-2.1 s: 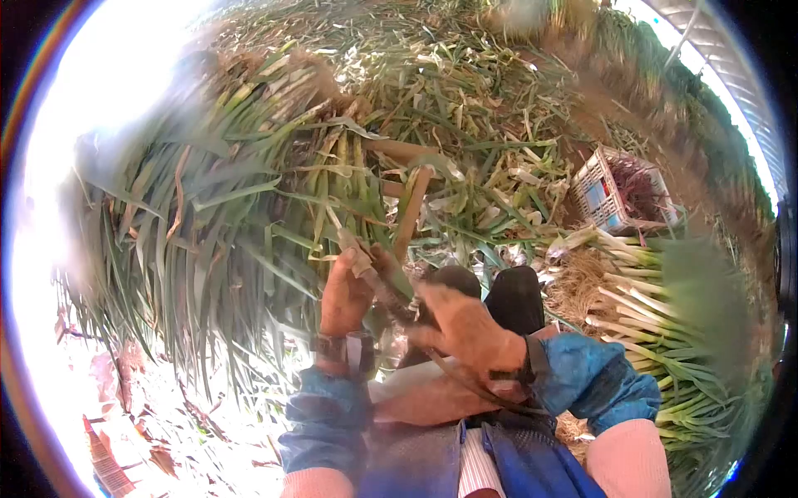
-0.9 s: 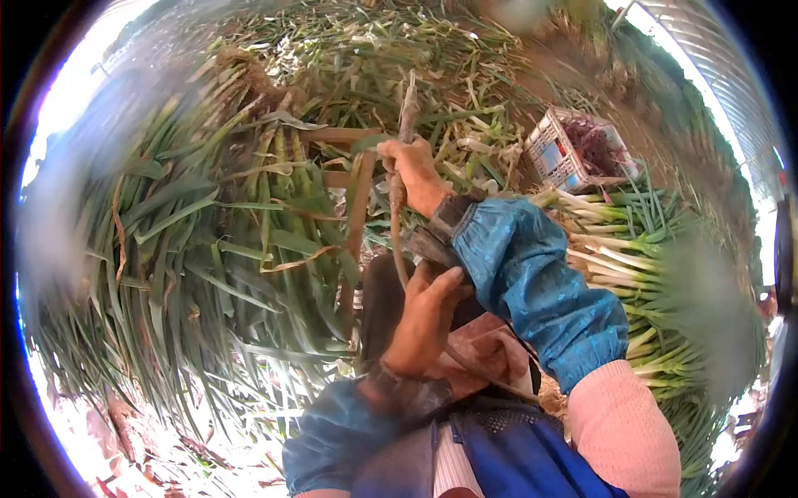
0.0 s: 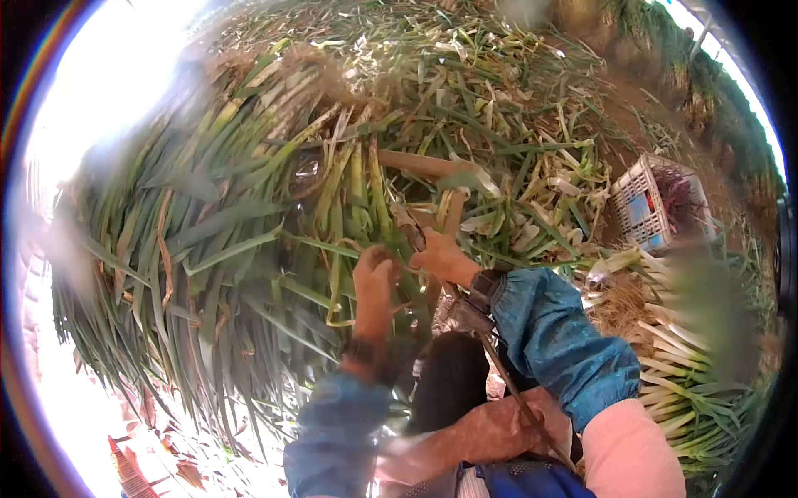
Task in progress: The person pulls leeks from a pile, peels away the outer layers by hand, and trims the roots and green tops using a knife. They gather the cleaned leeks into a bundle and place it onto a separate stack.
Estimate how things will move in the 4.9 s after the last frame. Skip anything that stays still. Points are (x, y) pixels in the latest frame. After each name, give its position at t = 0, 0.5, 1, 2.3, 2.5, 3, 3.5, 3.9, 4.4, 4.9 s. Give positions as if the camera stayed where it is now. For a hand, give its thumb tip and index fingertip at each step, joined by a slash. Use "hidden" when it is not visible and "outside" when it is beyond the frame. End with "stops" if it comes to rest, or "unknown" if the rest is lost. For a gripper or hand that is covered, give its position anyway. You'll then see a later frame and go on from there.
air nozzle peeling tool with hose: (413, 234) (421, 241) (433, 215) (407, 232) (415, 227) (417, 231) (400, 232) (406, 232) (417, 260) (410, 227)
slender leek: (380, 218) (383, 209) (380, 205) (388, 275) (402, 282) (447, 259) stops
leek: hidden hidden hidden hidden hidden (338, 213) (373, 204) (372, 212) (401, 266) (418, 282)
left hand: (386, 260)/(388, 247) (382, 228)/(381, 216) (399, 216)/(386, 210) (386, 314)/(379, 296) (400, 320)/(384, 293) (339, 238)/(332, 233) (361, 218)/(348, 213) (369, 245)/(353, 237) (395, 327)/(361, 300) (408, 347)/(386, 319)
right hand: (413, 263)/(423, 243) (424, 263)/(427, 250) (436, 242)/(441, 225) (422, 254)/(428, 245) (428, 256)/(437, 239) (433, 262)/(441, 244) (413, 263)/(419, 248) (423, 263)/(429, 247) (436, 288)/(442, 269) (421, 259)/(429, 242)

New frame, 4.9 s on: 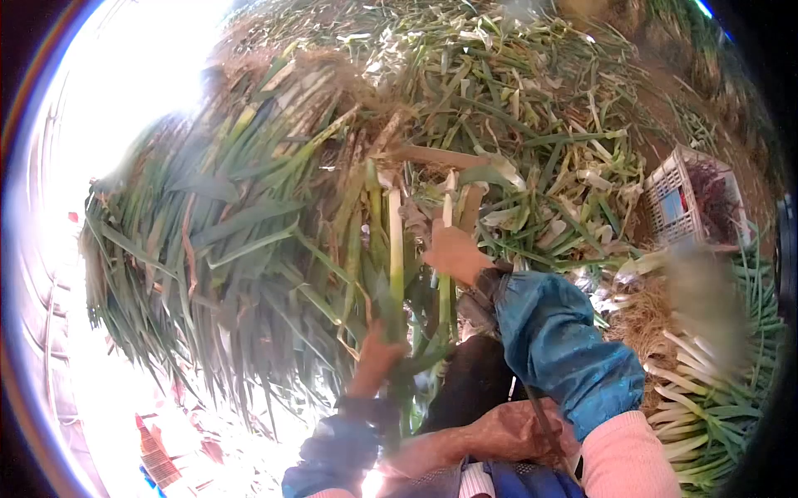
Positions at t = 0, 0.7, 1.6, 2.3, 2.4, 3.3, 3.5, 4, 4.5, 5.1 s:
air nozzle peeling tool with hose: (418, 224) (413, 240) (388, 271) (407, 266) (405, 258) (401, 269) (388, 261) (386, 272) (383, 298) (386, 294)
leek: (397, 286) (414, 227) stops
long thick leek: (354, 224) (341, 217) (357, 311) (382, 344) (382, 347) (406, 266) stops
leek: hidden hidden hidden hidden hidden (363, 248) (359, 228) (361, 231) (351, 252) (352, 267)
left hand: (408, 344)/(391, 315) (340, 228)/(334, 222) (368, 328)/(377, 313) (389, 380)/(399, 362) (388, 381)/(398, 362) (358, 249)/(353, 241) (360, 237)/(356, 231) (364, 245)/(349, 241) (359, 273)/(349, 268) (360, 281)/(351, 281)
right hand: (428, 257)/(438, 239) (426, 274)/(438, 256) (405, 302)/(415, 281) (421, 295)/(434, 286) (414, 290)/(428, 276) (417, 302)/(427, 280) (404, 294)/(414, 275) (405, 303)/(421, 294) (404, 331)/(417, 313) (408, 327)/(417, 316)

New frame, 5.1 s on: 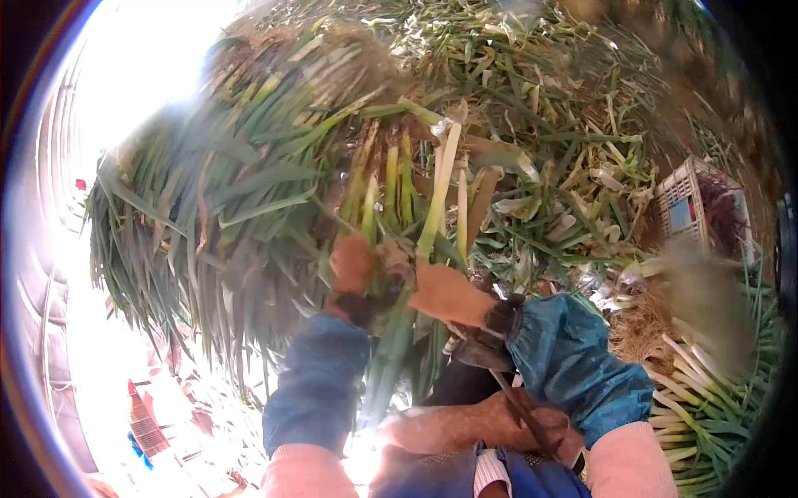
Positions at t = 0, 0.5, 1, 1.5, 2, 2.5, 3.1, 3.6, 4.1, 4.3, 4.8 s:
air nozzle peeling tool with hose: (398, 261) (402, 234) (417, 234) (409, 229) (382, 256) (404, 233) (405, 238) (409, 209) (425, 212) (440, 201) (418, 214)
leek: (368, 230) (382, 265) (406, 262) (419, 200) (419, 200) (419, 200) (419, 200) (419, 200) (419, 200) hidden hidden
leek: hidden (351, 212) (351, 212) (353, 198) (359, 212) (365, 232) (378, 255) (387, 263) (426, 261) (430, 253) (432, 176)
left hand: (371, 250)/(363, 250) (386, 295)/(375, 290) (417, 300)/(408, 290) (354, 214)/(346, 209) (362, 227)/(348, 222) (370, 255)/(359, 246) (382, 288)/(376, 276) (387, 301)/(381, 289) (432, 292)/(421, 283) (439, 291)/(424, 282) (395, 210)/(388, 203)
right hand: (417, 295)/(426, 287) (414, 260)/(424, 253) (428, 270)/(441, 253) (422, 265)/(432, 252) (406, 290)/(415, 277) (418, 272)/(429, 256) (418, 271)/(432, 255) (415, 237)/(423, 232) (437, 245)/(452, 226) (441, 242)/(452, 226) (424, 244)/(437, 239)

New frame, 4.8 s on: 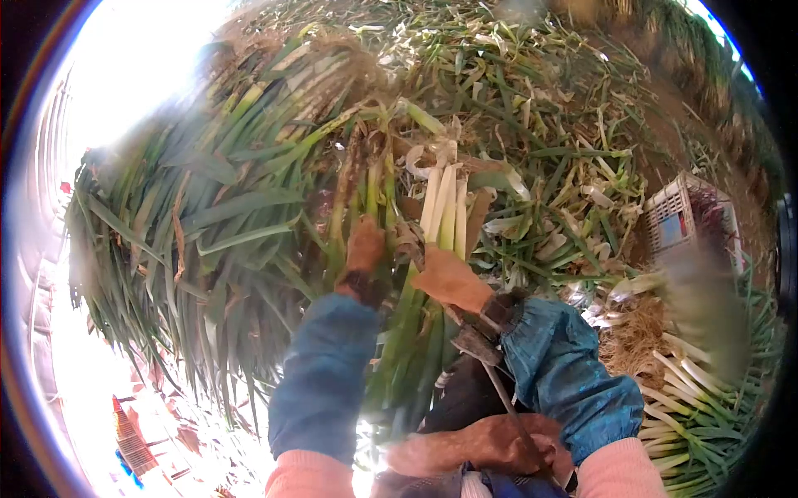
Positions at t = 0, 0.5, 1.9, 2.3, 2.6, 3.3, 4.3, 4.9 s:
air nozzle peeling tool with hose: (410, 244) (393, 266) (403, 226) (401, 228) (392, 237) (397, 218) (426, 221) (422, 231)
leek: (372, 209) (373, 235) (385, 256) (389, 263) (388, 269) (388, 265) (431, 262) (431, 262)
leek: (389, 199) (389, 199) (389, 199) (389, 199) (389, 199) (389, 199) (389, 196) (376, 242)
left hand: (383, 235)/(376, 227) (378, 251)/(366, 240) (382, 288)/(373, 280) (385, 296)/(381, 285) (385, 299)/(386, 291) (386, 300)/(391, 290) (399, 215)/(394, 211) (398, 220)/(390, 212)
right hand: (417, 277)/(430, 271) (406, 298)/(419, 290) (409, 256)/(422, 242) (407, 259)/(421, 243) (411, 264)/(420, 254) (409, 252)/(419, 242) (436, 249)/(446, 244) (437, 265)/(446, 255)

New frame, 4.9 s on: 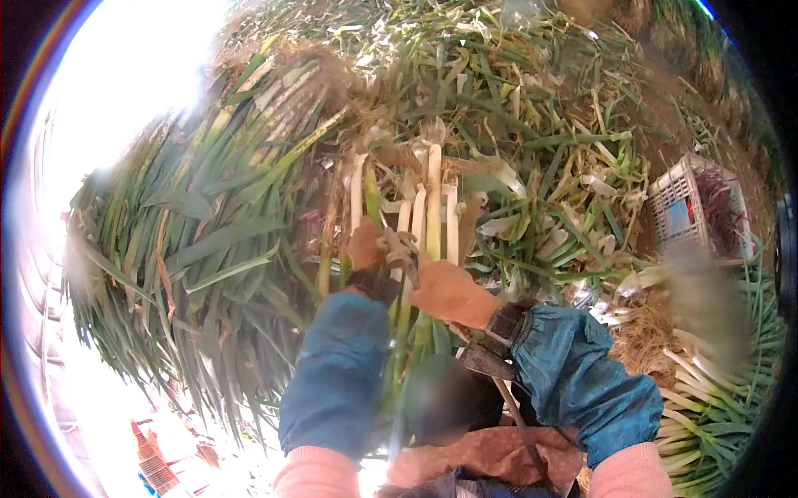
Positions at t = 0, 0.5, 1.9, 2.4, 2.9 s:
air nozzle peeling tool with hose: (400, 254) (396, 247) (401, 244) (421, 229) (419, 204)
thin leek: (373, 212) (374, 265) (389, 232) (402, 232) (404, 231)
left hand: (383, 236)/(373, 227) (384, 289)/(371, 269) (396, 240)/(404, 237) (400, 249)/(399, 247) (406, 249)/(402, 246)
right hand: (418, 290)/(429, 277) (413, 288)/(424, 268) (420, 285)/(432, 263) (432, 269)/(444, 248) (429, 239)/(442, 222)

